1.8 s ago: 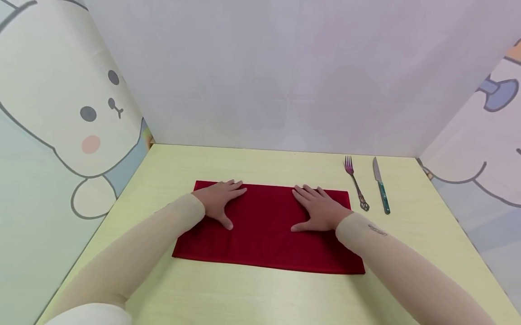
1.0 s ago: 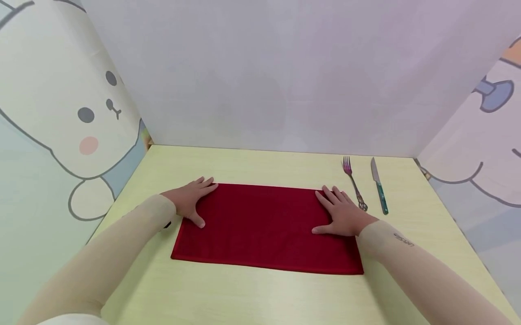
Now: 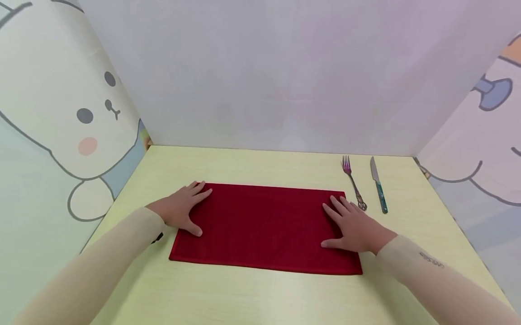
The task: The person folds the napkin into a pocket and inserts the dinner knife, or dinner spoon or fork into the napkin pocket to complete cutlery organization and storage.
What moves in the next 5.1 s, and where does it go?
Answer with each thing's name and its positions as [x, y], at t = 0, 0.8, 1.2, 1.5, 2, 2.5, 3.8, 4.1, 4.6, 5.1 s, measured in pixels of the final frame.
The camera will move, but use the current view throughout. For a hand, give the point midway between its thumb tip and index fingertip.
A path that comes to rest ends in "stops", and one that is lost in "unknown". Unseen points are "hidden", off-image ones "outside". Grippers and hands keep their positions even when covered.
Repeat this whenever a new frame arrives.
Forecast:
left hand: [205, 213] [201, 217] [231, 203] [275, 201] [325, 194] [334, 197] [334, 197] [344, 190] [347, 192] [349, 189]
right hand: [325, 228] [331, 236] [343, 240] [349, 244] [363, 246] [367, 248] [350, 250] stops

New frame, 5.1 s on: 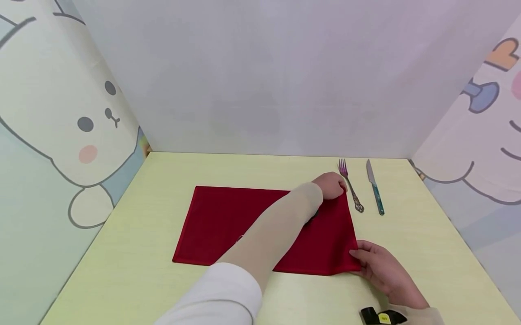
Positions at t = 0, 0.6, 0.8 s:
red cloth napkin: [268, 227] [275, 229] [287, 227]
left hand: [346, 191] [338, 178] [344, 169]
right hand: [350, 252] [356, 240] [364, 230]

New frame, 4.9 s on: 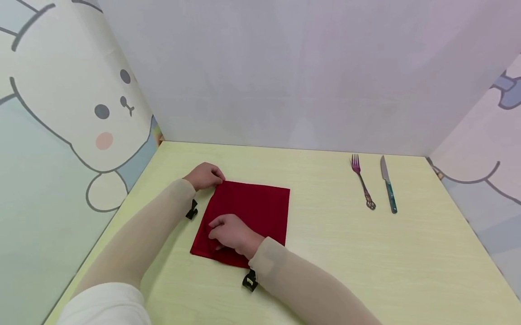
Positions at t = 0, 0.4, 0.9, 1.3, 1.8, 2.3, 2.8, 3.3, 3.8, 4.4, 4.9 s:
red cloth napkin: [246, 219] [249, 217] [256, 213] [253, 214] [250, 217] stops
left hand: [220, 182] [221, 181] [224, 179] [224, 179] [223, 180] [222, 182] [223, 182] [222, 181] [222, 180] [224, 219] [219, 231]
right hand: [206, 235] [212, 237] [220, 235] [214, 232] [210, 235] [200, 246] [194, 252] [197, 254] [202, 253] [262, 209] [265, 209]

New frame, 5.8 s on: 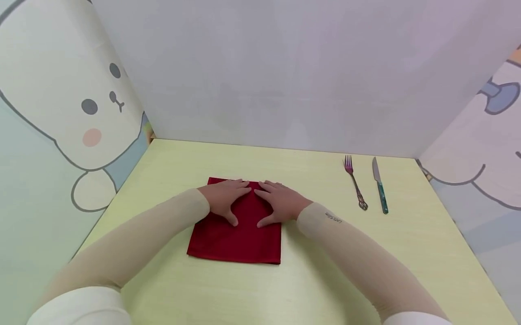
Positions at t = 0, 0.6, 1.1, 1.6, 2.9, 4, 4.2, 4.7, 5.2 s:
left hand: [244, 209] [248, 207] [219, 201] unknown
right hand: [255, 209] [258, 208] [256, 208] [259, 213] [271, 266] unknown

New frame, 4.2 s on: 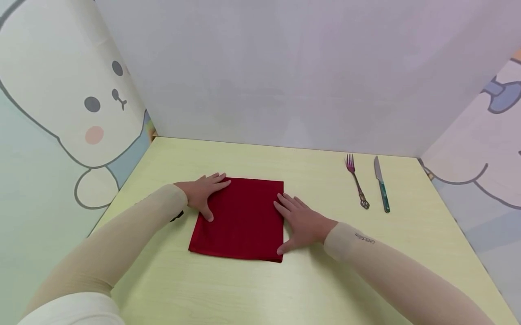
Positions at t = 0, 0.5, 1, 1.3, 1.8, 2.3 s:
right hand: [275, 229] [275, 251] [273, 270] [272, 272] [273, 273] [287, 254]

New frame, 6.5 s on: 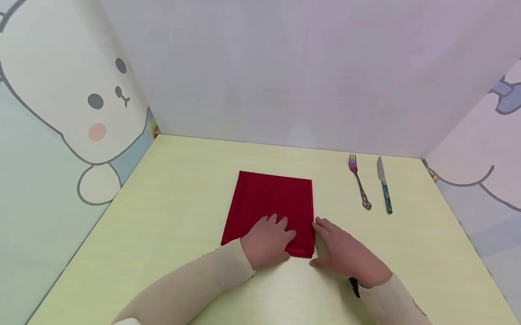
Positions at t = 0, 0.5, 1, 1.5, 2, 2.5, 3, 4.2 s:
left hand: [290, 251] [305, 252] [306, 253] [325, 245] [307, 245] [307, 235] [297, 222] [284, 203]
right hand: [314, 247] [314, 247] [318, 254] [322, 257] [313, 270] [308, 270] [301, 267] [299, 266]

